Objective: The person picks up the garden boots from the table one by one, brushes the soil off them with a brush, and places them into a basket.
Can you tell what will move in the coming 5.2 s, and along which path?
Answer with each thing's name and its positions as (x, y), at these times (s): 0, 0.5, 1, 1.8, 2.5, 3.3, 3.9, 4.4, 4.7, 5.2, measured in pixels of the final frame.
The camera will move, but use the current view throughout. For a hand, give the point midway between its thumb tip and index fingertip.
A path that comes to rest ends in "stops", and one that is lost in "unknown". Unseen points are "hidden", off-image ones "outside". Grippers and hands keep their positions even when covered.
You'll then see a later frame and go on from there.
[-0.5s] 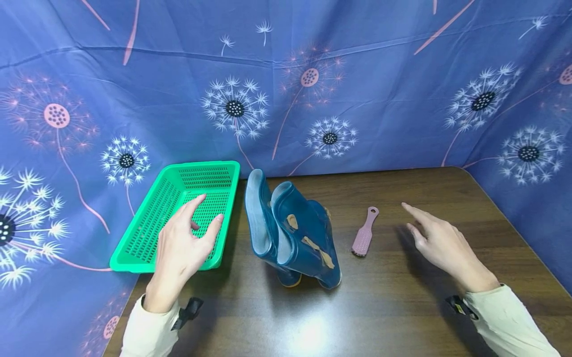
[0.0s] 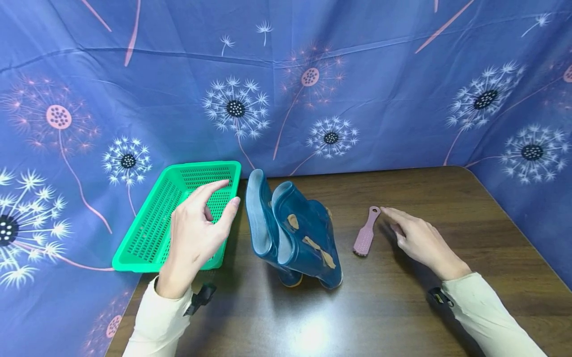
teal rubber boot with yellow sole: (308, 241) (308, 241) (308, 241) (309, 241) (313, 243) (321, 250) (328, 254) (341, 264) (371, 270) (406, 266)
pink scrubbing brush: (366, 234) (366, 234) (366, 234) (366, 235) (363, 235) (364, 236) (366, 237) (371, 239) (394, 236) (433, 230)
left hand: (237, 191) (262, 187) (286, 174) (299, 189) (312, 189) (318, 206) (329, 214) (354, 219) (387, 208) (423, 218)
right hand: (395, 218) (388, 222) (386, 225) (384, 228) (385, 231) (388, 235) (390, 235) (393, 237) (416, 235) (460, 243)

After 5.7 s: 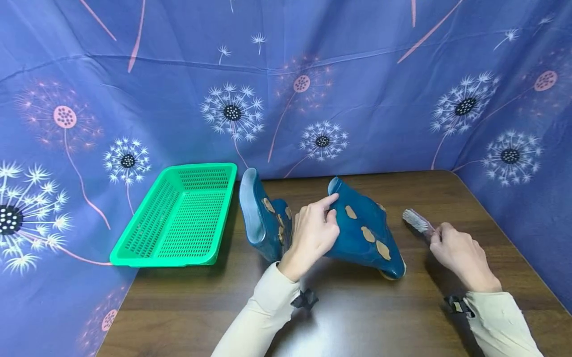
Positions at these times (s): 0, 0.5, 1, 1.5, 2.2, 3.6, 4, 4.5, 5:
teal rubber boot with yellow sole: (362, 232) (352, 237) (337, 241) (324, 244) stops
pink scrubbing brush: (422, 225) (398, 215) (389, 216) (382, 207) (381, 208) (372, 208) (375, 207) (379, 205) (374, 207)
teal rubber boot with yellow sole: (266, 222) (254, 223) (225, 237) (211, 251) stops
left hand: (343, 201) (320, 218) (296, 224) (280, 230) stops
right hand: (447, 238) (419, 227) (412, 229) (401, 223) (398, 225) (392, 224) stops

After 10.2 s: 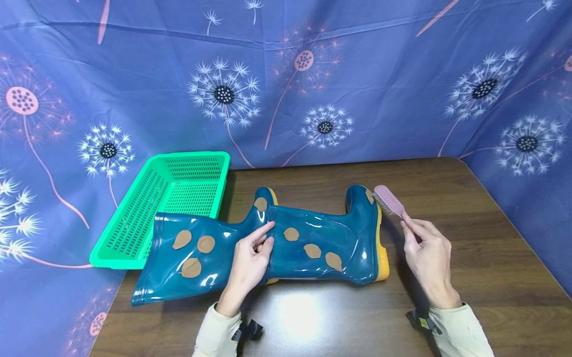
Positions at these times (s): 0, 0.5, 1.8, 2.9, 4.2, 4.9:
pink scrubbing brush: (391, 202) (382, 203) (374, 212) (350, 258) (352, 258) (352, 264)
right hand: (411, 221) (408, 221) (397, 231) (371, 281) (373, 281) (373, 288)

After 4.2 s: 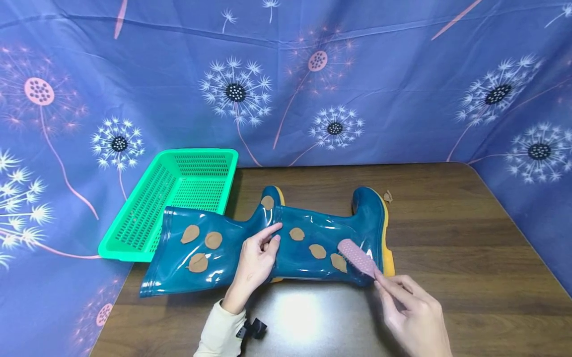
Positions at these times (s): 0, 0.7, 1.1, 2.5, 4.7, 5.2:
pink scrubbing brush: (360, 260) (360, 266) (354, 271) (358, 268) (370, 268) (403, 257)
right hand: (381, 284) (381, 291) (380, 290) (380, 292) (401, 290) (417, 284)

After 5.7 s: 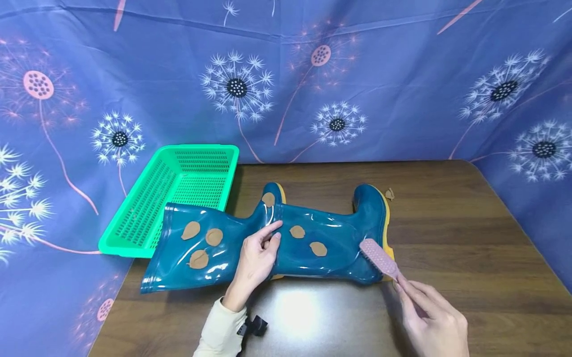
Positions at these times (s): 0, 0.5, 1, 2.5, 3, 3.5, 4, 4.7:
pink scrubbing brush: (382, 261) (337, 260) (325, 256) (334, 255) (342, 252) (334, 256) (336, 255) (340, 249)
right hand: (413, 283) (359, 283) (350, 277) (360, 275) stops

